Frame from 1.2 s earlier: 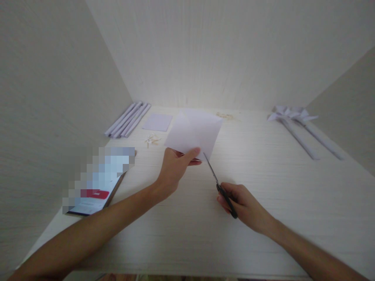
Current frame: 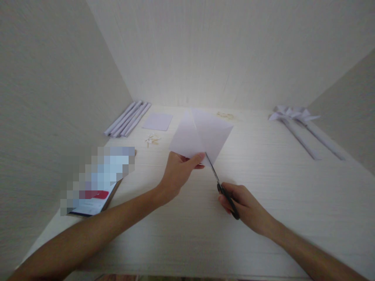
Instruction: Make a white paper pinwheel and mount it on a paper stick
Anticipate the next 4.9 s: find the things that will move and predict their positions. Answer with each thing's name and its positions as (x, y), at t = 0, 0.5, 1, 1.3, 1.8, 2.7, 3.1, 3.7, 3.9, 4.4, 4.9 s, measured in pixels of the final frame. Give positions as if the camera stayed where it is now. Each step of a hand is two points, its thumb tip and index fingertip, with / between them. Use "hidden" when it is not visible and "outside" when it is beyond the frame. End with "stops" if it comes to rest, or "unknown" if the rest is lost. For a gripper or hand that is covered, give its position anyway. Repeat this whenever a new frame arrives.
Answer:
white paper square with diagonal slits: (201, 137) (203, 139) (203, 140) (206, 143) stops
left hand: (207, 152)/(205, 148) (209, 154)/(207, 150) (209, 156)/(208, 152) (212, 159)/(210, 156) (211, 158)/(209, 155) (212, 161)/(210, 158) (213, 161)/(211, 160) (213, 160)/(211, 159) (213, 161)/(212, 163) (213, 162)/(211, 160) (213, 161)/(211, 159)

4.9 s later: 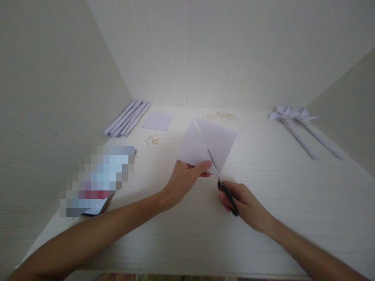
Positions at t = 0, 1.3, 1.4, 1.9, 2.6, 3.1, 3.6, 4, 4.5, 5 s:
white paper square with diagonal slits: (207, 144) (202, 148) (203, 150) (201, 153) (200, 149) (195, 149) (196, 150) (198, 149) (199, 151) (200, 154)
black-handled scissors: (220, 180) (239, 164) (238, 164) (233, 156) stops
left hand: (213, 161)/(211, 158) (206, 160)/(203, 158) (207, 160)/(204, 160) (210, 161)/(206, 159) (212, 163)/(208, 160) (207, 160)/(202, 162) (208, 162)/(204, 166) (209, 164)/(204, 170) (211, 166)/(205, 172) (209, 164)/(207, 163)
right hand: (216, 191)/(227, 204) (219, 177)/(224, 178) (217, 177)/(223, 177) (213, 167)/(220, 166) (212, 167)/(220, 167) (212, 170)/(218, 168) stops

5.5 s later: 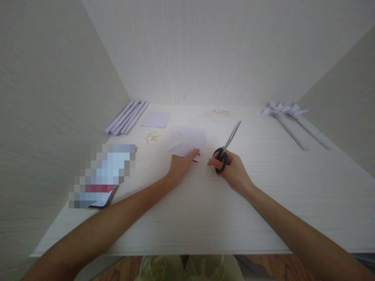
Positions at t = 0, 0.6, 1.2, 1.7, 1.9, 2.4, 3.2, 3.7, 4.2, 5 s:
white paper square with diagonal slits: (187, 141) (175, 135) stops
black-handled scissors: (226, 148) (214, 161) (210, 163) (206, 165) (206, 165) (206, 165) (206, 165) (206, 165) (205, 164) (209, 161)
left hand: (198, 148)/(197, 151) (186, 138)/(187, 139) stops
right hand: (208, 160)/(213, 160) (209, 183)/(212, 177) (204, 178)/(208, 179) (203, 174)/(215, 184) (203, 174)/(215, 184) (202, 174)/(214, 184) (202, 175)/(215, 185) (202, 174)/(215, 183) (201, 172)/(214, 184) (203, 168)/(214, 179)

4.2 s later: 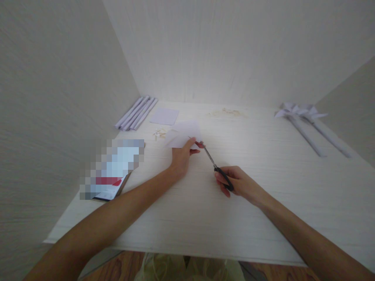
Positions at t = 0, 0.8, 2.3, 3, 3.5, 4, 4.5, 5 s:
white paper square with diagonal slits: (185, 134) (184, 134) (213, 145) (213, 147) (211, 142) (209, 144) (203, 141) (206, 140)
black-handled scissors: (215, 165) (219, 163) (247, 147) (261, 145) (241, 149) (240, 150) stops
left hand: (196, 137)/(197, 140) (196, 137)/(197, 138) (205, 145)/(206, 145) (218, 157)/(214, 146) (218, 152)/(214, 152) (216, 155)/(212, 154) (212, 150)/(209, 149) (214, 151)/(211, 151)
right hand: (211, 174)/(223, 186) (214, 169)/(223, 182) (225, 157)/(233, 158) (235, 148)/(241, 152) (218, 161)/(226, 161) (219, 161)/(227, 160) (215, 167)/(222, 162) (216, 164)/(224, 161)

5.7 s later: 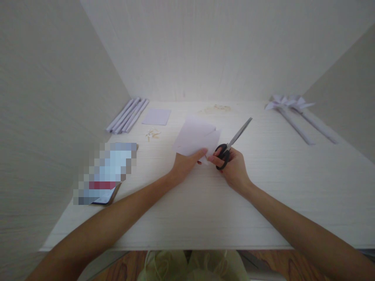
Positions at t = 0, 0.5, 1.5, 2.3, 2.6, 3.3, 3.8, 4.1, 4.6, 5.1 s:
white paper square with diagonal slits: (197, 139) (198, 141) (175, 132) (175, 133) stops
black-handled scissors: (230, 145) (230, 144) (208, 164) stops
left hand: (207, 149)/(204, 148) (208, 149)/(205, 151) (188, 135)/(189, 136) stops
right hand: (208, 157)/(216, 156) (208, 156)/(217, 156) (205, 176)/(218, 185) (205, 174)/(219, 183) (204, 174)/(218, 183) (205, 173)/(218, 183) (205, 173)/(219, 183) (205, 174)/(220, 183) (203, 172)/(217, 183) (202, 172)/(216, 184)

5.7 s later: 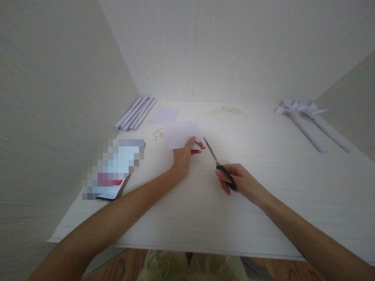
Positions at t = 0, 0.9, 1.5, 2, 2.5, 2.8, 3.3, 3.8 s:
white paper square with diagonal slits: (182, 135) (200, 142) (199, 142) (202, 142) stops
black-handled scissors: (218, 163) (242, 151) (240, 149) (241, 148) (241, 147) (242, 147) (243, 148) (246, 153)
left hand: (195, 136)/(197, 139) (213, 151)/(214, 149) (212, 150)/(212, 152) (215, 151)/(215, 154) (220, 158)/(219, 162) stops
right hand: (212, 171)/(225, 184) (217, 161)/(224, 159) (217, 158)/(223, 159) (218, 158)/(224, 158) (221, 158)/(226, 157) (221, 158)/(226, 157) (220, 160)/(225, 157) (219, 161)/(226, 158)

